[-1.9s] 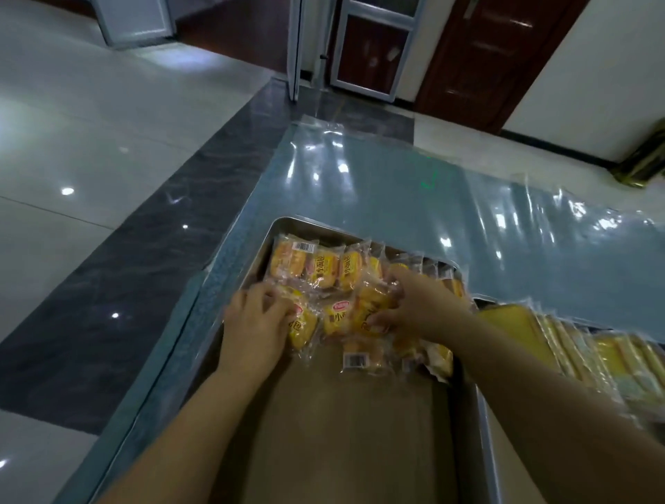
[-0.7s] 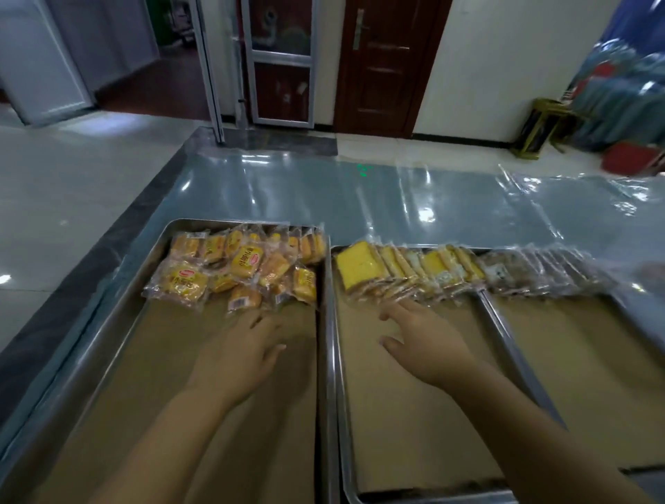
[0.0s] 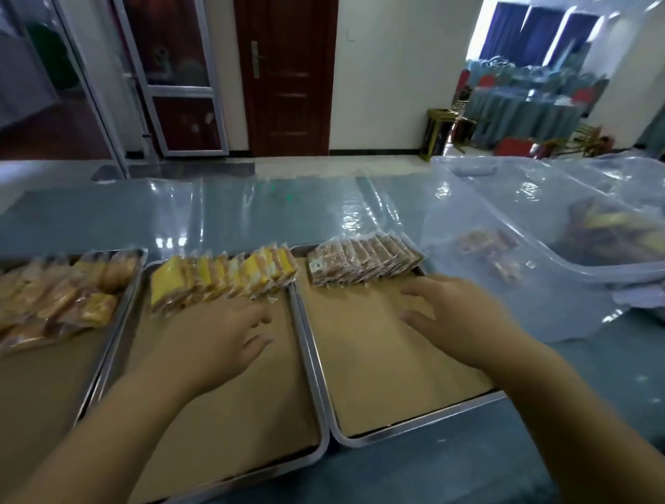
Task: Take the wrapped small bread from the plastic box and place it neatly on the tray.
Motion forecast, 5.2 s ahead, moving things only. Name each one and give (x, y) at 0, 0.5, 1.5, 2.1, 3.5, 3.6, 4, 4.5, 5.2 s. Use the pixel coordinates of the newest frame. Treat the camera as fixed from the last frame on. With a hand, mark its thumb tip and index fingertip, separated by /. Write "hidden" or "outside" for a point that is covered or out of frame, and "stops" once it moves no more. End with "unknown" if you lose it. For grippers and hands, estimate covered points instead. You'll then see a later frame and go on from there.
wrapped small bread, yellow label: hidden hidden (501, 229) (485, 238) (494, 205) (494, 206) (490, 209) (488, 212) (562, 150)
wrapped small bread, yellow label: hidden hidden (499, 228) hidden hidden hidden hidden hidden (541, 139)
wrapped small bread, barcode on back: hidden hidden (517, 264) (508, 269) (496, 239) (495, 243) (487, 248) (478, 259) (562, 164)
wrapped small bread, barcode on back: hidden hidden hidden (497, 242) hidden hidden hidden (495, 264) (565, 173)
wrapped small bread, yellow label: hidden hidden hidden (510, 233) hidden hidden hidden hidden (576, 159)
left hand: (276, 333)/(277, 316) (450, 221)/(436, 223) (492, 207)/(489, 211) (491, 237)/(461, 230) (489, 207)/(488, 183) (487, 207)/(488, 183) (481, 213)/(484, 188) (482, 218)/(482, 190) (551, 173)/(542, 117)
right hand: (396, 309)/(393, 283) (533, 209)/(532, 202) (522, 240)/(518, 238) (512, 270)/(506, 268) (489, 233)/(491, 236) (486, 235)/(487, 237) (480, 241)/(482, 231) (477, 247)/(476, 242) (567, 155)/(575, 147)

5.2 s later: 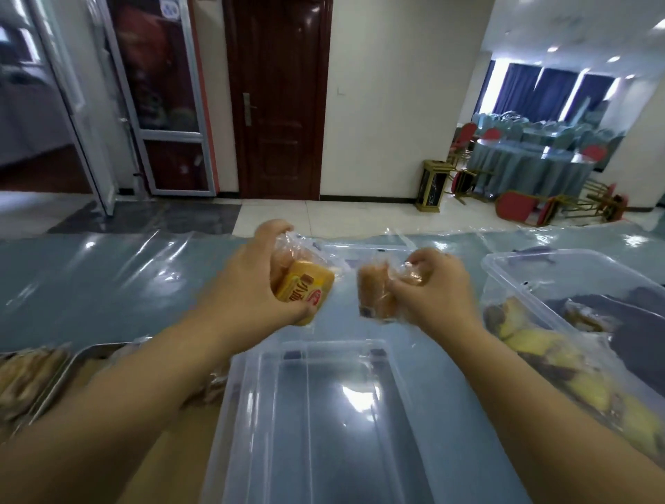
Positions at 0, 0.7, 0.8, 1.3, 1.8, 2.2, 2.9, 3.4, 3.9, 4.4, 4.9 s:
wrapped small bread, yellow label: (306, 288) outside hidden hidden hidden outside outside outside outside outside outside
wrapped small bread, yellow label: (283, 264) outside outside hidden hidden outside outside outside outside outside outside
wrapped small bread, barcode on back: (373, 289) outside outside outside outside outside outside outside stops
wrapped small bread, barcode on back: (391, 298) outside outside outside outside outside outside outside stops
wrapped small bread, yellow label: (412, 277) outside outside outside outside outside outside outside stops
left hand: (318, 314)/(297, 225) outside outside unknown
right hand: (388, 273)/(403, 261) outside outside outside outside outside outside outside outside outside outside

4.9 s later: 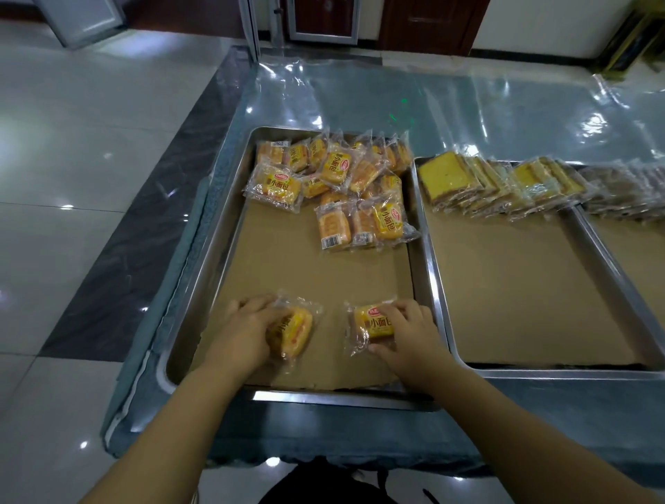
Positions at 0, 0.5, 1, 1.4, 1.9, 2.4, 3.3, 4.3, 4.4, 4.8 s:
wrapped small bread, yellow label: (374, 322) (377, 328) (385, 360) (396, 359) stops
wrapped small bread, yellow label: (292, 331) (304, 331) (339, 361) (325, 363) stops
wrapped small bread, barcode on back: (334, 225) (334, 225) (334, 225) (334, 225) (336, 227) (308, 235) (297, 288) (257, 335) (257, 341) (250, 360)
wrapped small bread, yellow label: (389, 218) (389, 218) (389, 218) (389, 218) (383, 219) (371, 241) (365, 285) (372, 296) (375, 303) (384, 308)
left hand: (275, 336)/(289, 298) (316, 338)/(317, 324) (360, 370)/(354, 343) (341, 284)/(335, 272) (341, 255)/(338, 220) (288, 227)/(297, 222) (287, 282)/(280, 260) (275, 346)/(262, 318) (274, 353)/(262, 322) (282, 313)/(271, 293)
right hand: (366, 345)/(375, 304) (368, 338)/(371, 309) (378, 365)/(374, 333) (388, 277)/(398, 260) (372, 230)/(397, 212) (361, 258)/(381, 224) (365, 301)/(370, 266) (374, 315)/(367, 277) (374, 319)/(370, 285) (376, 289)/(375, 267)

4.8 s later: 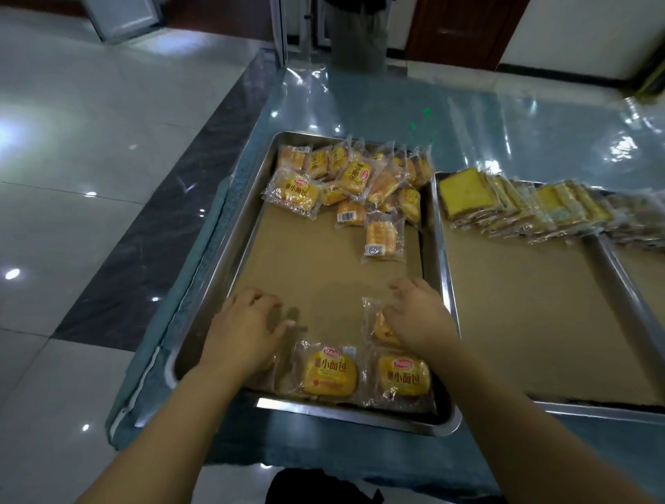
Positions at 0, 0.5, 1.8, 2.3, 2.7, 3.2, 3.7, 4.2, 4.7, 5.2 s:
wrapped small bread, barcode on back: (381, 237) (382, 236) (350, 257) (323, 301) (332, 316) stops
wrapped small bread, yellow label: (296, 192) (295, 189) (287, 265) (272, 295) (265, 308) stops
wrapped small bread, yellow label: hidden hidden (287, 184) (287, 184) (287, 184) (289, 174) (290, 195) (286, 213) (287, 224) (273, 237)
wrapped small bread, yellow label: (354, 177) (354, 177) (354, 177) (354, 177) (354, 177) (355, 175) (349, 188) (357, 259) (349, 257) (333, 266)
left hand: (291, 320)/(282, 299) (300, 220)/(302, 194) (295, 272)/(292, 245) (279, 307)/(278, 274) (283, 282)/(279, 255) (297, 200)/(300, 177) (302, 221)/(300, 208) (294, 237)/(295, 228) (303, 251)/(295, 234) (297, 266)/(289, 242)
right hand: (387, 304)/(387, 281) (375, 243)/(393, 237) (338, 252)/(350, 241) (302, 302)/(323, 280) (314, 271)/(335, 254) (350, 184)/(376, 173) (360, 196)/(363, 179) (374, 239)/(367, 224) (340, 253)/(341, 238) (319, 269)/(325, 245)

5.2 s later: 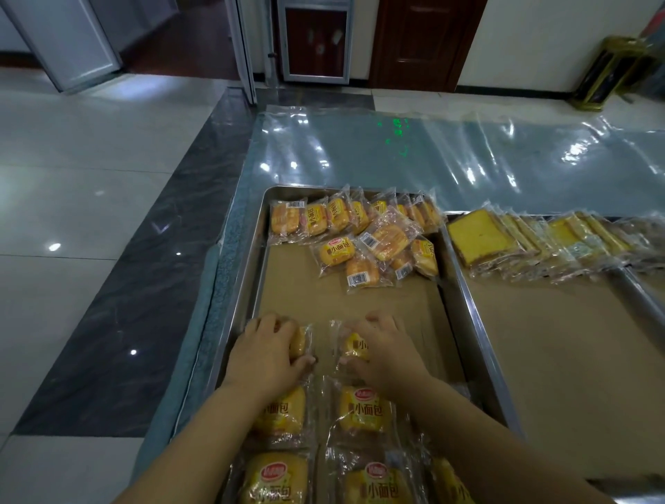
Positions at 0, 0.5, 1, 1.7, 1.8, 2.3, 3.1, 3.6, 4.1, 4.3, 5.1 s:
wrapped small bread, yellow label: (293, 342) (299, 310) stops
wrapped small bread, yellow label: (336, 250) (336, 250) (337, 251) (308, 278) (309, 278) (312, 277) (290, 276) (305, 265) stops
wrapped small bread, barcode on back: (388, 239) (388, 239) (385, 236) (411, 306) (413, 313) (408, 313) (431, 356) stops
wrapped small bread, barcode on back: (362, 271) (362, 271) (362, 271) (362, 271) (362, 271) (362, 271) (362, 271) (360, 265) (356, 269) (348, 255) (351, 270)
wrapped small bread, yellow label: (424, 256) (424, 256) (424, 256) (424, 256) (424, 256) (424, 256) (424, 256) (421, 250) (418, 276) (417, 291) (403, 301)
left hand: (315, 353)/(300, 322) (337, 257)/(327, 255) (338, 256)/(321, 247) (318, 295)/(316, 279) (321, 296)/(316, 279) (337, 308)/(328, 284) (339, 295)/(334, 275) (367, 293)/(372, 271) (352, 275)/(353, 266) (337, 255)/(339, 254) (342, 241)/(352, 245)
right hand: (342, 354)/(344, 321) (404, 257)/(414, 243) (395, 239)/(412, 227) (414, 329)/(411, 311) (417, 349)/(410, 319) (396, 317)/(415, 299) (413, 300)/(437, 296) (416, 258)/(419, 254) (439, 301)/(429, 289) (444, 301)/(433, 294) (397, 310)/(403, 286)

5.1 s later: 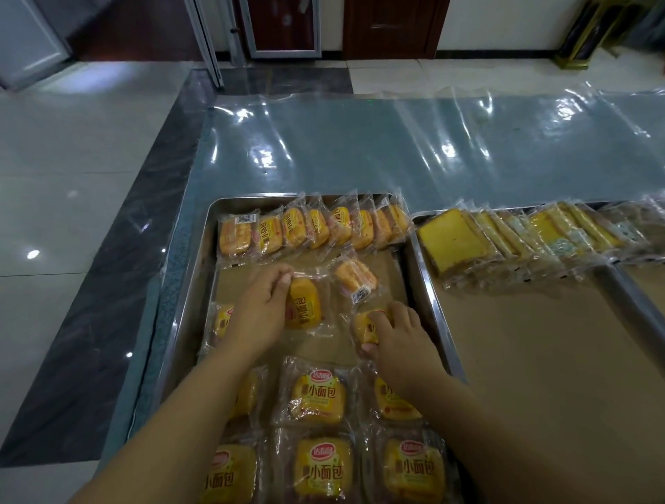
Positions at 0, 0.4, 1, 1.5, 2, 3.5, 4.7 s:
wrapped small bread, yellow label: (226, 322) (226, 322) (226, 322) (235, 323) (231, 395) stops
wrapped small bread, barcode on back: (302, 302) (330, 319) (325, 331) (317, 333) stops
wrapped small bread, yellow label: (368, 327) (382, 318) (379, 322) (381, 330) stops
wrapped small bread, barcode on back: (355, 277) (355, 277) (355, 277) (354, 269) (363, 285) (392, 274) (392, 274)
wrapped small bread, yellow label: (268, 235) (268, 235) (268, 235) (268, 235) (268, 235) (268, 235) (273, 254)
wrapped small bread, yellow label: (294, 228) (294, 228) (294, 228) (294, 228) (294, 228) (294, 228) (311, 260)
left hand: (288, 273)/(300, 275) (338, 304)/(343, 278) (324, 328)/(329, 308) (284, 314)/(275, 293) (347, 271)/(345, 255) (251, 301)/(246, 283) (271, 270)/(278, 248)
right hand: (361, 340)/(368, 309) (375, 328)/(382, 300) (365, 316)/(381, 289) (350, 290)/(364, 262) (383, 248)/(372, 265) (323, 269)/(326, 254) (315, 269)/(312, 252)

